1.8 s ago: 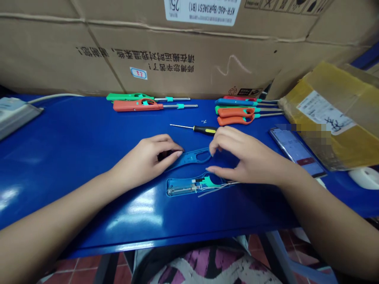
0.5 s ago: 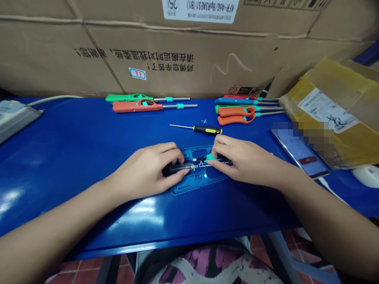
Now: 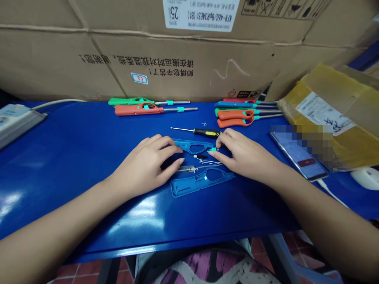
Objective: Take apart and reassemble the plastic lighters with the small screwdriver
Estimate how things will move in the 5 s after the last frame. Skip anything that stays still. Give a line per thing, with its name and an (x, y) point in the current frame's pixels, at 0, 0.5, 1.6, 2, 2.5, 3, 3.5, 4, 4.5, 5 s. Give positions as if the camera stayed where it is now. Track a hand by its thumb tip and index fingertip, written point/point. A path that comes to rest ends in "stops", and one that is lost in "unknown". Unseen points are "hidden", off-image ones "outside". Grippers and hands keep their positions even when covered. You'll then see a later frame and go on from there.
blue lighter base half: (200, 181) (200, 181) (203, 181) (197, 175) (191, 178) (199, 175) stops
clear gas tank: (186, 169) (186, 169) (186, 167) (186, 166) (179, 160) (184, 156) stops
teal plastic trigger: (213, 150) (215, 154) (213, 153) (215, 154) (214, 153) (214, 152) (214, 152) (214, 152) (212, 146) (194, 166)
metal nozzle with wired igniter: (218, 163) (228, 163) (228, 163) (231, 162) (210, 162) (222, 160) (227, 155) (222, 159) stops
left hand: (183, 161)/(183, 154) (171, 148)/(169, 148) (198, 201)/(194, 187) (185, 189)/(182, 185) (182, 160)/(183, 159) (191, 181)/(189, 172) (189, 177)/(188, 173) (191, 182)/(189, 172) (192, 181)/(192, 167) (197, 173)/(202, 161)
right hand: (212, 152)/(219, 150) (231, 146)/(226, 149) (215, 159)/(215, 150) (219, 163)/(215, 152) (206, 157)/(207, 154) (227, 162)/(231, 154) (226, 157)/(229, 156) (222, 161)/(224, 155) (221, 147)/(221, 152) (204, 171)/(206, 171)

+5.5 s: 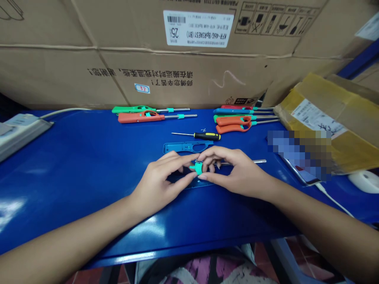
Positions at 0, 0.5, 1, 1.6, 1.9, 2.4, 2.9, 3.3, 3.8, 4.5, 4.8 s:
teal plastic trigger: (197, 168) (215, 149) (223, 145) (227, 166) (226, 172) (210, 180) (205, 181) (205, 179) (205, 177) (204, 180) (205, 182)
metal nozzle with wired igniter: (228, 163) (228, 163) (230, 162) (252, 185) (244, 188) (214, 191) (202, 185) (201, 184) (220, 180) (219, 180) (200, 186)
left hand: (194, 174)/(201, 157) (188, 160)/(194, 154) (197, 151)/(198, 150) (208, 176)/(217, 172) (194, 181)/(207, 178) (191, 185)/(202, 181) (194, 183)/(203, 180) (193, 183)/(202, 180) (194, 180)/(202, 176) (191, 181)/(199, 180) (190, 186)/(199, 184)
right hand: (200, 177)/(198, 166) (217, 156)/(216, 148) (223, 153)/(222, 144) (233, 172)/(225, 167) (231, 178)/(223, 174) (214, 186)/(206, 180) (209, 188)/(199, 182) (209, 187)/(196, 179) (207, 184)/(198, 178) (206, 187)/(197, 179) (205, 189)/(199, 180)

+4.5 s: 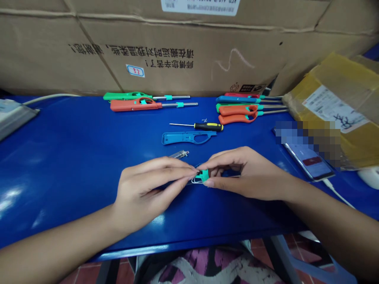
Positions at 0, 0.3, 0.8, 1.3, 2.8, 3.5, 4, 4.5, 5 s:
blue lighter base half: (198, 169) (198, 169) (198, 169) (198, 169) (191, 176) (194, 175) (194, 173) (192, 174) (194, 171)
teal plastic trigger: (204, 176) (205, 179) (203, 177) (205, 171) stops
metal nozzle with wired igniter: (222, 178) (199, 184) (227, 179) (229, 176) (223, 171) (223, 170) (215, 173) (213, 176) (230, 172)
left hand: (189, 177)/(198, 177) (188, 183)/(198, 181) (189, 180)/(196, 179) (191, 174)/(196, 171) (194, 187)/(200, 170) (192, 184)/(199, 169) (190, 182)/(198, 170) (192, 181)/(198, 169) (190, 178)/(203, 162)
right hand: (206, 184)/(196, 174) (204, 186)/(198, 176) (207, 186)/(189, 175) (207, 180)/(189, 169) (203, 174)/(199, 169) (202, 174)/(198, 165) (213, 172)/(210, 172) (211, 174)/(206, 162) (219, 174)/(223, 170)

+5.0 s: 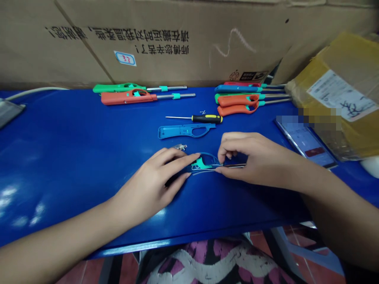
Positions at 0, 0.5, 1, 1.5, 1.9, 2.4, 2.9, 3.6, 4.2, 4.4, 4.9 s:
teal plastic trigger: (201, 164) (204, 164) (203, 162) (202, 162) (202, 162) (203, 164) (203, 162) (204, 162) (211, 165) (210, 166) (201, 162)
metal nozzle with wired igniter: (230, 166) (229, 165) (228, 162) (220, 165) (219, 167) (228, 169) (217, 168) (231, 164) (233, 166) (232, 165) (230, 164)
left hand: (188, 173)/(201, 156) (185, 173)/(209, 159) (186, 173)/(205, 154) (186, 173)/(205, 153) (186, 174)/(202, 153) (187, 176)/(205, 155) (188, 175)/(203, 153) (188, 175)/(204, 156) (178, 175)/(208, 158) (179, 175)/(208, 160) (191, 167)/(199, 157)
right hand: (218, 168)/(222, 164) (219, 161)/(219, 167) (219, 162)/(217, 165) (219, 162)/(220, 167) (222, 166)/(222, 172) (220, 169)/(222, 174) (218, 168)/(221, 174) (217, 164)/(216, 169) (211, 167)/(204, 161) (210, 167)/(205, 162) (205, 166)/(200, 159)

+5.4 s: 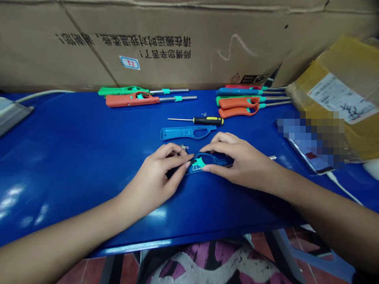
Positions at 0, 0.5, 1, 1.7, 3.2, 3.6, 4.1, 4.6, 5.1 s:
left hand: (189, 163)/(200, 158) (190, 178)/(205, 165) (188, 175)/(205, 164) (188, 175)/(205, 164) (200, 188)/(199, 170) (201, 188)/(198, 174) (195, 180)/(200, 175) (196, 177)/(200, 173) (195, 176)/(199, 172)
right hand: (204, 166)/(200, 156) (229, 167)/(232, 164) (233, 161)/(231, 164) (229, 159)/(227, 167) (219, 167)/(220, 165) (218, 165)/(214, 166) (220, 164)/(213, 166) (221, 163)/(213, 163) (213, 167)/(209, 168)

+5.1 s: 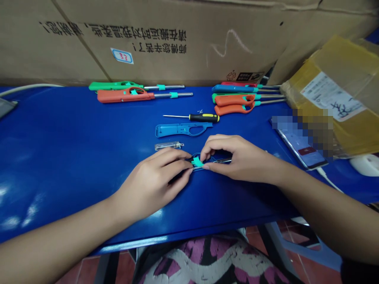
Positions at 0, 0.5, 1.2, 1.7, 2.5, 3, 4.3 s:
right hand: (209, 164)/(204, 164) (216, 160)/(210, 162) (217, 164)/(209, 165) (218, 162)/(212, 164) (218, 161)/(218, 164) (216, 162)/(214, 158) (217, 164)/(210, 169)

